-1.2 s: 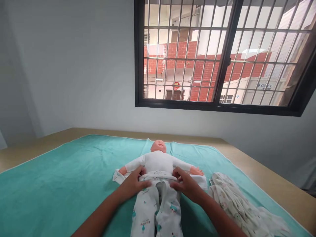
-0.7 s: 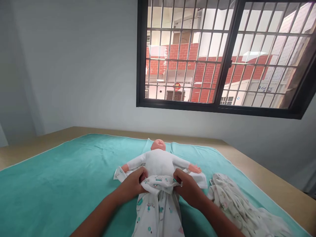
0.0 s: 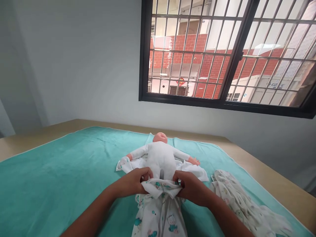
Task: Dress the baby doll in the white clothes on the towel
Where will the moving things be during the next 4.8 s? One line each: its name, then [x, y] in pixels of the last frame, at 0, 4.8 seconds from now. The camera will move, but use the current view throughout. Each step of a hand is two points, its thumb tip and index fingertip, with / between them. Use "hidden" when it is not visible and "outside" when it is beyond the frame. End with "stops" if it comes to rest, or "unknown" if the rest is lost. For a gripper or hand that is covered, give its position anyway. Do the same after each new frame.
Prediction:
baby doll with white body: [161, 159] [156, 151]
left hand: [152, 193]/[151, 181] [150, 145]/[151, 142]
right hand: [175, 193]/[176, 186] [164, 130]/[162, 141]

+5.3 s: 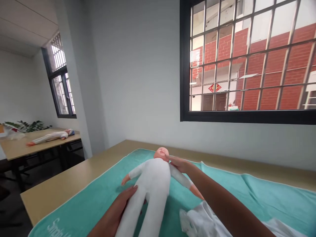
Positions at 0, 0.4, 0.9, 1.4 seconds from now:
baby doll with white body: [156, 180] [146, 182] [146, 186] [146, 186]
white baby shirt with teal print: [212, 224] [212, 224] outside outside
right hand: [165, 154]/[164, 164] [166, 159]/[165, 158] [269, 217]/[268, 219] outside

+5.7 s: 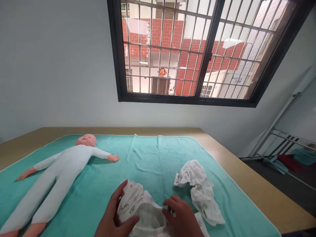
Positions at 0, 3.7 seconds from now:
white baby shirt with grey print: [197, 188] [157, 168]
white baby pants with green print: [146, 214] [211, 178]
left hand: [135, 207]/[127, 183] [139, 163]/[150, 162]
right hand: [164, 213]/[162, 206] [159, 155]/[159, 148]

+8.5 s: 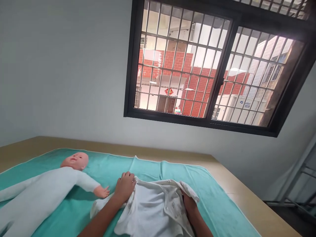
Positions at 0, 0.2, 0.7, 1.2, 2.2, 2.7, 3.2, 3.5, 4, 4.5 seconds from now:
white baby shirt with grey print: [153, 207] [152, 205] [153, 191] [153, 191] [153, 191] [151, 199] [152, 199] [153, 201] [151, 207] [155, 203]
left hand: [134, 181]/[134, 179] [134, 181]/[135, 176] [135, 161]/[134, 158] [135, 159]/[135, 155] [135, 157]/[134, 154] [118, 202]/[122, 193] [105, 199]/[111, 196] [96, 197]/[107, 193] [118, 198]/[122, 194] [141, 181]/[140, 181]
right hand: [180, 185]/[177, 185] [184, 187]/[180, 186] [195, 171]/[196, 167] [196, 171]/[197, 167] [197, 167]/[198, 164] [162, 212]/[161, 207] [136, 213]/[134, 217] [139, 211]/[143, 195] outside/[118, 214] outside

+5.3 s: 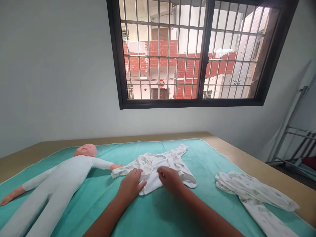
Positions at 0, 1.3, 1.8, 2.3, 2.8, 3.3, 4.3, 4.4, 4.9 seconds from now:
white baby shirt with grey print: [156, 169] [164, 171] [165, 170] [164, 172] [164, 170] [162, 170] [161, 172] stops
left hand: [144, 179]/[144, 172] [148, 191]/[147, 196] [148, 190]/[147, 194] [149, 195]/[145, 201] [155, 195]/[157, 192] [154, 194]/[153, 196] [155, 194]/[154, 195] [155, 192]/[155, 192] [115, 166]/[112, 167]
right hand: [162, 175]/[159, 175] [204, 164]/[203, 165] [201, 176]/[198, 169] [198, 176]/[194, 176] [178, 169]/[180, 170] [169, 157]/[171, 161] [165, 152]/[162, 151] [163, 153]/[161, 150] [188, 153]/[186, 148]

